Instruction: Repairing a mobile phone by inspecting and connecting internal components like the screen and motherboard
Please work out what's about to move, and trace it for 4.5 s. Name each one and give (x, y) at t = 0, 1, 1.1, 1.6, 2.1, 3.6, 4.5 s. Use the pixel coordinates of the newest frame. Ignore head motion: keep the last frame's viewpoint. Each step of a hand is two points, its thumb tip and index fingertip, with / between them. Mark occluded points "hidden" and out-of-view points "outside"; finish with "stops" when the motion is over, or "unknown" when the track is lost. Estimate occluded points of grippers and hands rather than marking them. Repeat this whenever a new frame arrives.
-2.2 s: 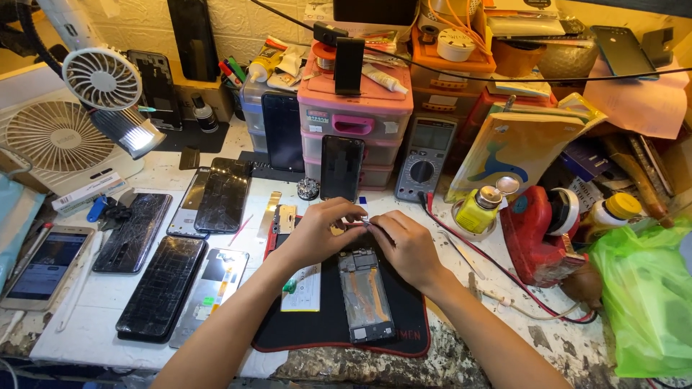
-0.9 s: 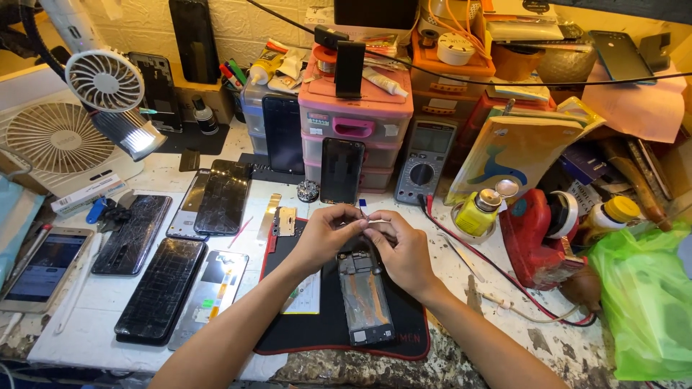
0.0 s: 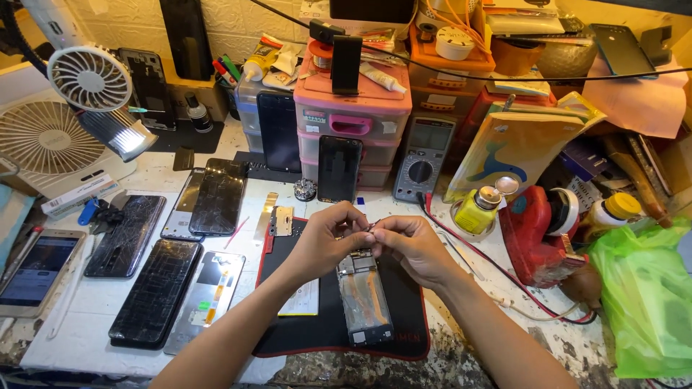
small precision screwdriver: hidden hidden hidden hidden hidden (378, 243) (395, 238)
left hand: (372, 235)/(367, 227) (377, 229)/(375, 226) (372, 226)/(372, 224) (372, 233)/(365, 216) (376, 237)/(366, 223) (346, 243)/(350, 226) (33, 308)/(52, 262)
right hand: (376, 232)/(372, 233) (377, 221)/(373, 219) (379, 220)/(375, 218) (377, 223)/(372, 223) (378, 228)/(374, 231) (393, 213)/(390, 211) (395, 213)/(394, 208)

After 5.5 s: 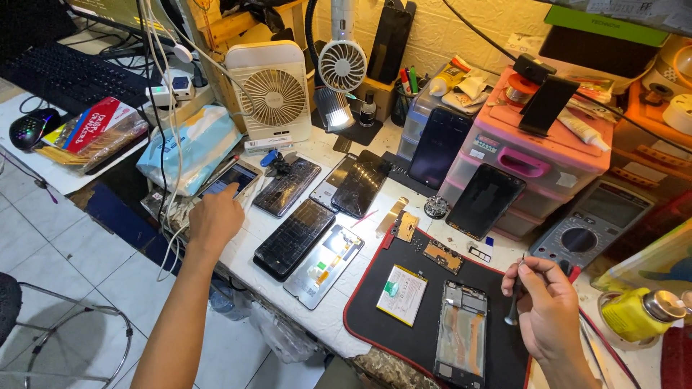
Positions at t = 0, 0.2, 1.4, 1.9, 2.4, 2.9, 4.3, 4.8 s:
opened phone chassis with screen: (462, 333) (462, 333) (462, 333) (462, 333) (462, 333) (462, 333) (514, 269) (516, 270)
small precision screwdriver: (516, 294) (516, 295) (529, 288) (532, 285) (532, 273) (533, 262) hidden hidden
left hand: (230, 202)/(235, 185) (229, 202)/(231, 181) (529, 308)/(523, 302) (526, 301)/(526, 302) (506, 278)/(504, 271) (470, 224)/(471, 224) (486, 258)/(500, 243) (488, 267)/(500, 242)
right hand: (523, 270)/(521, 264) (524, 270)/(521, 265) (547, 263)/(543, 255) (557, 259)/(545, 253) (509, 276)/(509, 266) (520, 267)/(538, 248) (539, 282)/(542, 303) (549, 275)/(544, 297)

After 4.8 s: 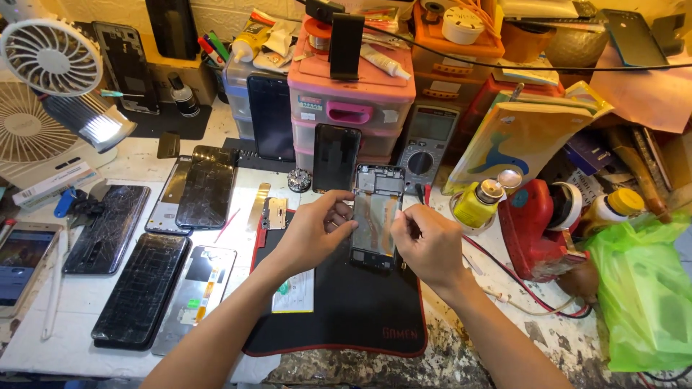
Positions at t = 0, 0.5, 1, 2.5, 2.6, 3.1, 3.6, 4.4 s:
opened phone chassis with screen: (376, 216) (376, 219) (355, 212) (356, 223) (357, 224) (353, 226) (354, 232) (355, 235)
left hand: (351, 227)/(354, 198) (364, 237)/(365, 208) (377, 238)/(347, 200) (363, 225)/(358, 207) (365, 225)/(356, 206) (368, 228)/(340, 213) (370, 227)/(345, 220) (372, 229)/(347, 223)
right hand: (399, 212)/(402, 233) (393, 208)/(388, 225) (379, 213)/(368, 223) (377, 221)/(377, 221) (374, 222)/(372, 223) (380, 220)/(372, 230) (379, 223)/(371, 229) (381, 221)/(374, 235)

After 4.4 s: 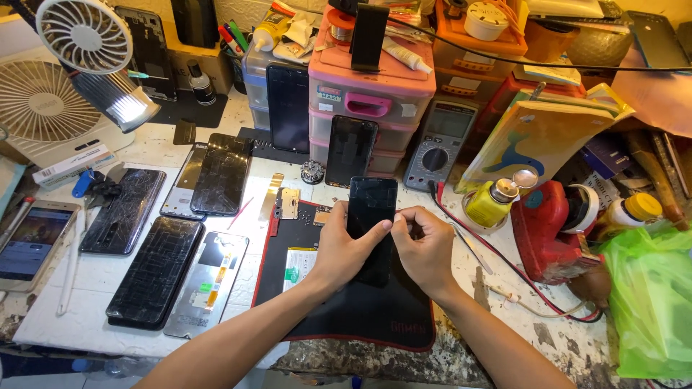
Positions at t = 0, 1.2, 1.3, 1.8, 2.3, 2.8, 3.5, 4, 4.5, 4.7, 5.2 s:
opened phone chassis with screen: (371, 227) (375, 223) (376, 223) (377, 222) (371, 216) (373, 217) (373, 216) (388, 222) (393, 228) (391, 232) (393, 234)
left hand: (389, 221)/(364, 215) (394, 232)/(375, 203) (397, 239)/(378, 202) (398, 240)/(376, 192) (389, 234)/(357, 181) (386, 238)/(371, 185) (387, 246)/(378, 193) (391, 263)/(385, 188) (383, 267)/(376, 173) (375, 271)/(378, 184) (371, 273)/(378, 193)
right hand: (398, 214)/(391, 228) (400, 213)/(394, 231) (398, 215)/(393, 234) (395, 221)/(395, 235) (391, 224)/(393, 229) (391, 228)/(393, 228) (386, 231)/(399, 206) (389, 248)/(405, 181) (397, 255)/(402, 182) (397, 259)/(398, 191) (410, 258)/(406, 199)

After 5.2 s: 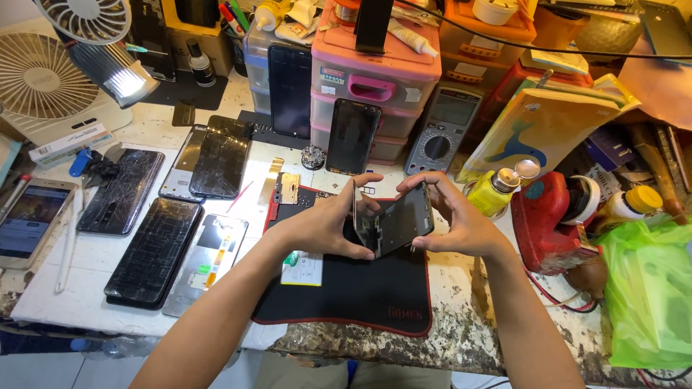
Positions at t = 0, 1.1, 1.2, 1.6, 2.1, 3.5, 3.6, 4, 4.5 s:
opened phone chassis with screen: (394, 220) (385, 219) (380, 219) (374, 217) (387, 216) (395, 206) (384, 208) stops
left hand: (371, 258)/(380, 179) (366, 253)/(377, 168) (363, 249)/(377, 168) (358, 250)/(376, 169) (380, 258)/(384, 180) (393, 245)/(395, 178) (382, 214)/(400, 180) (373, 196)/(395, 187) (370, 180)/(387, 175)
right hand: (410, 245)/(408, 185) (393, 244)/(397, 178) (388, 242)/(397, 176) (382, 242)/(396, 181) (399, 241)/(397, 180) (403, 224)/(408, 164) (428, 201)/(424, 158) (382, 217)/(383, 220) (393, 205)/(391, 221)

